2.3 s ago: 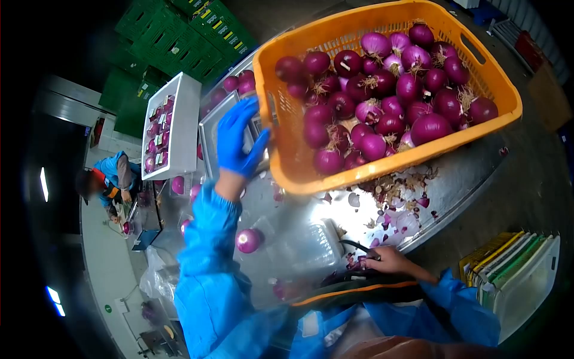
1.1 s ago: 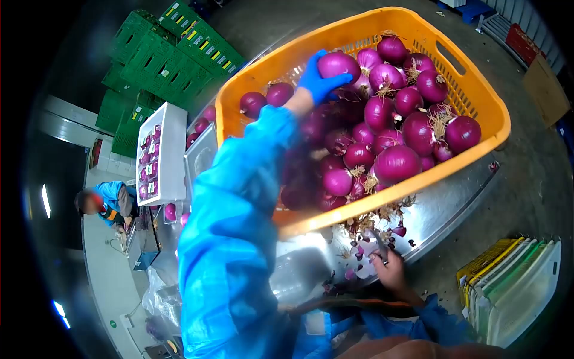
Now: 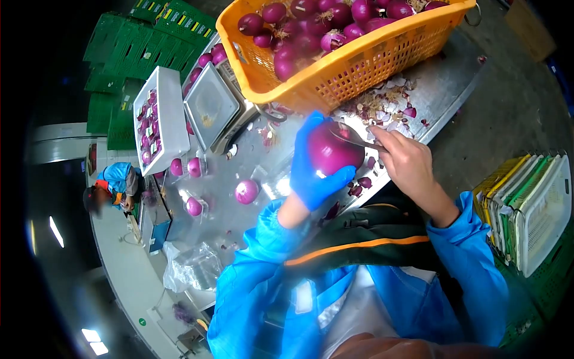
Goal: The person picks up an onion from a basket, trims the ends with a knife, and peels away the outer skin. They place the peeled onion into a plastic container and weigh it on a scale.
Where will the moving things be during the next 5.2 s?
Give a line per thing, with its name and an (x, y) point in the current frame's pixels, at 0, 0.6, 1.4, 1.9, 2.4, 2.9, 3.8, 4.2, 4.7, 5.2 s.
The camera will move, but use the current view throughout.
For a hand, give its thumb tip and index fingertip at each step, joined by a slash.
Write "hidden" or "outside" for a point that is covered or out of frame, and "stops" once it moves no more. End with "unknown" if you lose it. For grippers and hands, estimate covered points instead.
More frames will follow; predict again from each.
curved knife: (363, 144) (363, 145) (381, 152) (357, 152) (349, 149) (362, 138) (289, 147) (232, 152) (230, 165) (235, 171)
red onion: (247, 191) (247, 191) (247, 191) (247, 191) (247, 191) (247, 191) (247, 191) (251, 186) (239, 194) (216, 191)
red onion: (335, 149) (344, 144) (352, 145) (344, 158) (326, 153) (332, 169) (284, 182) (239, 175) (235, 176) (211, 188)
clear plastic tray: (255, 187) (255, 187) (255, 187) (255, 187) (255, 187) (255, 187) hidden hidden (243, 185) (218, 190)
left hand: (353, 172)/(315, 116) (361, 163)/(324, 116) (339, 155)/(345, 135) (350, 173)/(340, 132) (335, 173)/(312, 128) (327, 187)/(333, 142) (249, 186)/(241, 172) (258, 187)/(243, 175) (246, 193)/(229, 185) (220, 196)/(218, 186)
right hand: (379, 151)/(374, 128) (379, 155)/(376, 133) (362, 160)/(368, 124) (378, 155)/(370, 139) (371, 152)/(363, 139) (375, 142)/(368, 133) (285, 176)/(290, 161) (234, 174)/(243, 158) (232, 175)/(238, 156) (238, 179)/(236, 171)

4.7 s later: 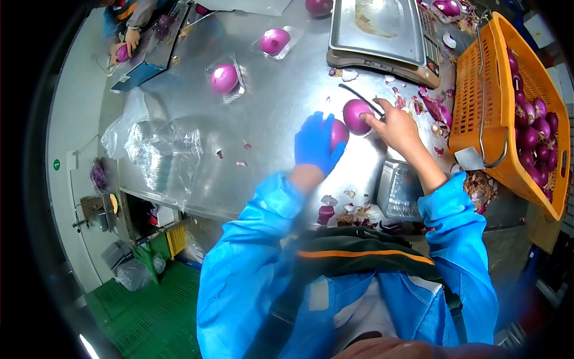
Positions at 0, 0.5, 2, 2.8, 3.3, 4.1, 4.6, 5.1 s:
curved knife: (366, 101) (395, 130) (487, 214) (449, 213) (460, 209) (505, 214) (506, 228) (500, 232)
red onion: (335, 135) (302, 100) (204, 82) stops
red onion: (359, 117) (299, 90) (212, 62) stops
red onion: (510, 65) (510, 65) (510, 65) (510, 65) (510, 65) (548, 138) (499, 219) (481, 219)
clear plastic tray: (347, 128) (301, 99) (211, 73) stops
clear plastic tray: hidden hidden (420, 193) (376, 165) (346, 148) stops
left hand: (346, 142)/(333, 114) (300, 109)/(313, 98) (404, 219)/(408, 212) (337, 140)/(326, 137) (535, 103)/(547, 102) (556, 162)/(557, 127) (501, 247)/(516, 202) (498, 231)/(492, 205)
right hand: (366, 116)/(380, 102) (394, 143)/(394, 131) (474, 209)/(467, 212) (443, 224)/(436, 221) (459, 216)/(457, 216) (502, 215)/(500, 207) (505, 236)/(516, 228) (492, 243)/(501, 224)

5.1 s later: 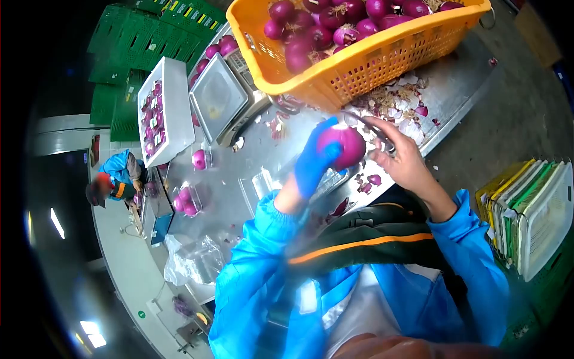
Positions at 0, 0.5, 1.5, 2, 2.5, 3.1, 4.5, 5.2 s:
curved knife: (375, 131) (357, 153) (351, 153) (322, 166) (350, 157) (387, 126) (359, 139) (388, 117)
red onion: (341, 147) (335, 153) (333, 153) (323, 166) (257, 197) hidden (258, 197) (258, 197)
red onion: (282, 11) hidden hidden hidden hidden hidden (339, 149) (338, 142)
left hand: (334, 145)/(339, 124) (344, 163)/(330, 127) (352, 172)/(323, 129) (313, 165)/(322, 145) (260, 199)/(245, 187) (285, 11)/outside (354, 173)/(329, 118) (356, 163)/(330, 112)
right hand: (369, 153)/(369, 122) (374, 152)/(365, 136) (372, 158)/(363, 139) (328, 178)/(327, 148) (345, 161)/(343, 153) (387, 125)/(386, 121) (383, 144)/(373, 123) (368, 150)/(368, 138)

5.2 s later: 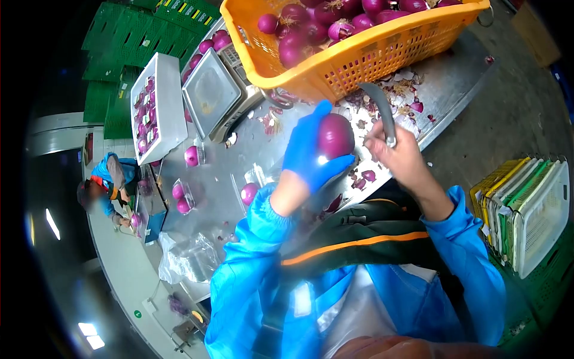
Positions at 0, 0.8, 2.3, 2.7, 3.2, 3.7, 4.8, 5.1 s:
curved knife: (384, 112) (362, 143) (357, 137) (385, 126) (330, 135) (221, 171) (239, 218) (216, 183)
red onion: (251, 194) (251, 194) (251, 194) (251, 194) (251, 194) (256, 193) (268, 187) (170, 181)
red onion: (332, 137) (344, 150) (329, 145) (326, 144) (351, 159) (277, 156) (166, 185) (166, 185)
left hand: (351, 159)/(325, 106) (353, 160)/(339, 119) (360, 154)/(316, 115) (351, 149)/(311, 114) (316, 183)/(286, 148) (257, 201)/(250, 195) (245, 201)/(244, 195) (239, 209)/(232, 203)
right hand: (363, 145)/(363, 133) (382, 144)/(375, 127) (373, 143)/(371, 122) (382, 133)/(383, 117) (327, 157)/(320, 148) (232, 187)/(231, 165) (244, 209)/(236, 206) (226, 192)/(224, 186)

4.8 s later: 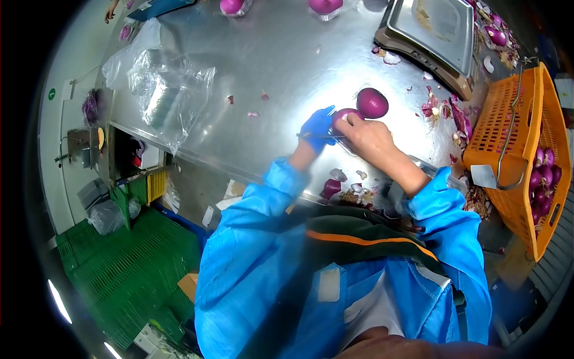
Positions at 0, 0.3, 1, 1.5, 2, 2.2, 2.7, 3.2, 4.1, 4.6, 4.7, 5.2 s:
curved knife: (325, 136) (372, 87) (493, 169) (497, 225) (483, 230) (458, 227) (458, 229) (469, 230) (510, 257) (500, 262) (500, 266) (485, 254)
red onion: (347, 122) outside stops
red onion: (534, 124) (534, 124) (534, 124) (534, 124) (534, 124) (534, 124) hidden hidden (511, 263) (504, 260) (500, 261) (494, 260)
clear plastic tray: (354, 118) (348, 114) outside stops
clear plastic tray: hidden hidden hidden (420, 187) (398, 113) (402, 123) stops
left hand: (331, 116)/(333, 107) (324, 120)/(322, 102) (412, 127)/(424, 116) (414, 220)/(408, 212) (417, 125)/(420, 115) (511, 133)/(529, 126) (534, 129)/(540, 120) (534, 140)/(543, 126) (524, 253)/(516, 240) (506, 259)/(507, 225) (491, 275)/(507, 235) (484, 267)/(499, 234)
right hand: (343, 137)/(343, 125) (371, 112)/(373, 102) (466, 159)/(466, 159) (481, 216)/(483, 215) (474, 226)/(470, 226) (452, 231)/(447, 226) (459, 240)/(448, 235) (467, 238)/(461, 237) (504, 264)/(515, 262) (492, 269)/(504, 255) (498, 271)/(499, 252) (482, 262)/(492, 260)

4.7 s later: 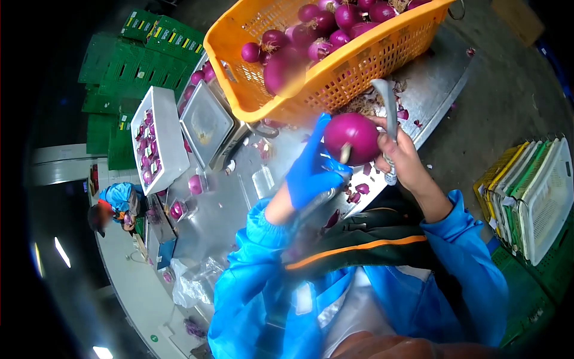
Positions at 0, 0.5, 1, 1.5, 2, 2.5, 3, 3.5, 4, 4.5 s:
curved knife: (390, 121) (348, 159) (363, 129) (365, 141) (352, 146) (361, 142) (396, 115) (366, 73) (354, 135) (363, 130)
red onion: (352, 139) (335, 159) (338, 155) (318, 159) (243, 193) (256, 197) stops
red onion: hidden (273, 41) (273, 41) (273, 41) (273, 41) (273, 41) (279, 37) (316, 52) (329, 143) (338, 155)
left hand: (341, 176)/(328, 119) (344, 176)/(327, 132) (345, 173)/(322, 130) (341, 177)/(298, 135) (257, 192)/(232, 186) (244, 53)/(234, 34) (289, 35)/(275, 31) (323, 73)/(305, 25) (343, 172)/(313, 111) (346, 173)/(317, 126)
right hand: (381, 136)/(367, 122) (374, 156)/(365, 144) (363, 151)/(355, 145) (368, 153)/(367, 136) (349, 164)/(345, 157) (357, 149)/(350, 143) (392, 114)/(389, 112) (382, 88)/(378, 69) (379, 132)/(366, 113) (361, 145)/(346, 145)

